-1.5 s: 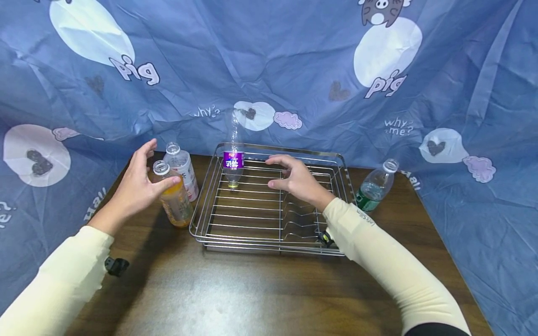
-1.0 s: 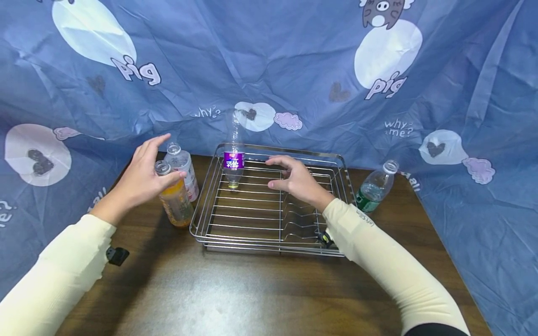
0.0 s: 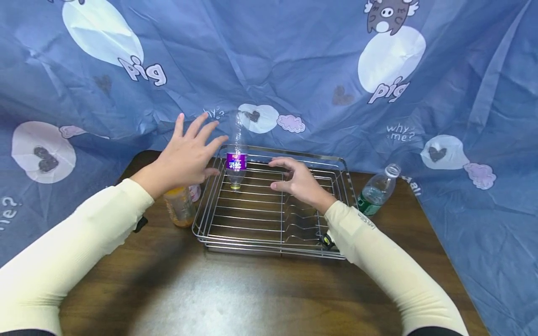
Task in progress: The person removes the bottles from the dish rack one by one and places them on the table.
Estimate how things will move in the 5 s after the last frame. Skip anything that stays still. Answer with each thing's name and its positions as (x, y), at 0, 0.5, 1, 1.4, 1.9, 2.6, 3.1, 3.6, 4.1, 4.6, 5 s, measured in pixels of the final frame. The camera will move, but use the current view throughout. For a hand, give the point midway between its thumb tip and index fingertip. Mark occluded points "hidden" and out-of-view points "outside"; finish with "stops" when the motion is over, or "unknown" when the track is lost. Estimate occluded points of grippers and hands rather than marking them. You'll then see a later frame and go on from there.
left hand: (223, 156) (238, 157) (248, 159) (250, 161) (248, 164) (243, 163) (243, 163) (243, 164) stops
right hand: (267, 175) (268, 174) (270, 173) (271, 173) (272, 173) (273, 172) (273, 172) (275, 172) stops

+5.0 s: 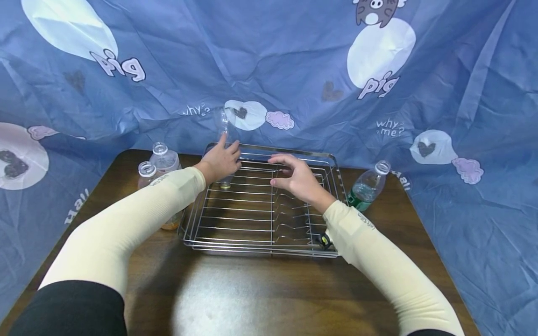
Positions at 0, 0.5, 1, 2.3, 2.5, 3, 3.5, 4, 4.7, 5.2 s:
clear plastic bottle with purple label: (223, 149) (223, 149) (224, 149) (229, 149) (230, 149) (236, 154) (239, 156) (242, 156) (245, 154) (246, 154)
left hand: (231, 166) (230, 171) (230, 170) (240, 163) (242, 162) (246, 164) (249, 165) (250, 163) (248, 154) (246, 144)
right hand: (266, 172) (267, 171) (267, 171) (266, 164) (267, 162) (273, 153) (273, 157) (271, 159) stops

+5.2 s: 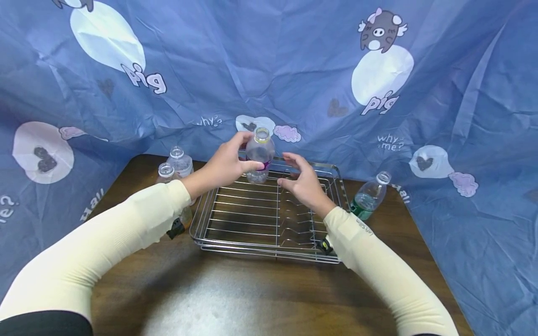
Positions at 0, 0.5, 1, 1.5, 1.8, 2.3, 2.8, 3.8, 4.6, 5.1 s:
clear plastic bottle with purple label: (259, 160) (263, 159) (267, 158) (268, 160) (270, 160) (271, 163) (271, 168) (280, 173) (287, 171) (290, 171)
left hand: (258, 151) (258, 150) (258, 148) (259, 149) (259, 150) (260, 151) (260, 156) (249, 177) (232, 180) (225, 175)
right hand: (277, 167) (277, 168) (275, 169) (275, 171) (274, 172) (274, 173) (274, 177) (283, 179) (289, 179) (291, 179)

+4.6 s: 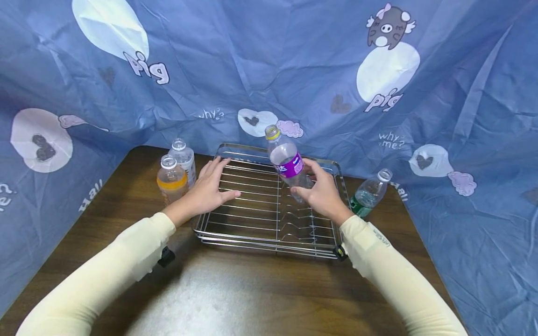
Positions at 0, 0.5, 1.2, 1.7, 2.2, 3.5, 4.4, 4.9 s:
clear plastic bottle with purple label: (290, 167) (293, 166) (297, 167) (310, 166) (335, 168) (363, 187) (376, 187) (392, 189)
left hand: (234, 175) (228, 170) (221, 174) (220, 177) (220, 181) (213, 179) (214, 184) (215, 186)
right hand: (291, 175) (293, 175) (297, 176) (308, 176) (327, 178) (348, 197) (361, 198) (373, 201)

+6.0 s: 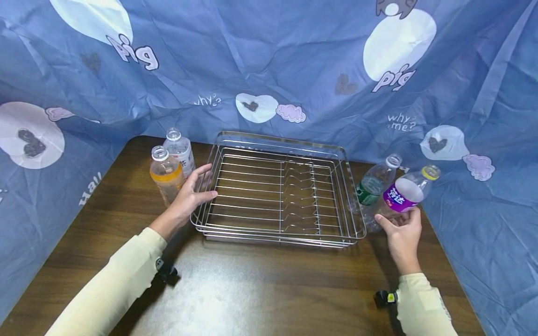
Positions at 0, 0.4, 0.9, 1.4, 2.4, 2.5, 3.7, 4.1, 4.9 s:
clear plastic bottle with purple label: (397, 200) (392, 204) (388, 206) stops
left hand: (213, 178) (213, 178) (213, 179) (214, 178) (220, 175) (221, 176) (225, 180) (225, 180) (229, 180)
right hand: (379, 207) (375, 211) (372, 214) (369, 214) (370, 216) (371, 215) (393, 198) (399, 191) (394, 184)

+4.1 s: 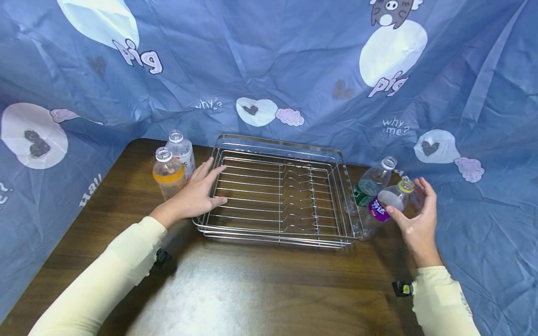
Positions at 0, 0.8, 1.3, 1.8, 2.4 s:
right hand: (394, 191) (390, 184) (384, 179) (373, 179) unknown

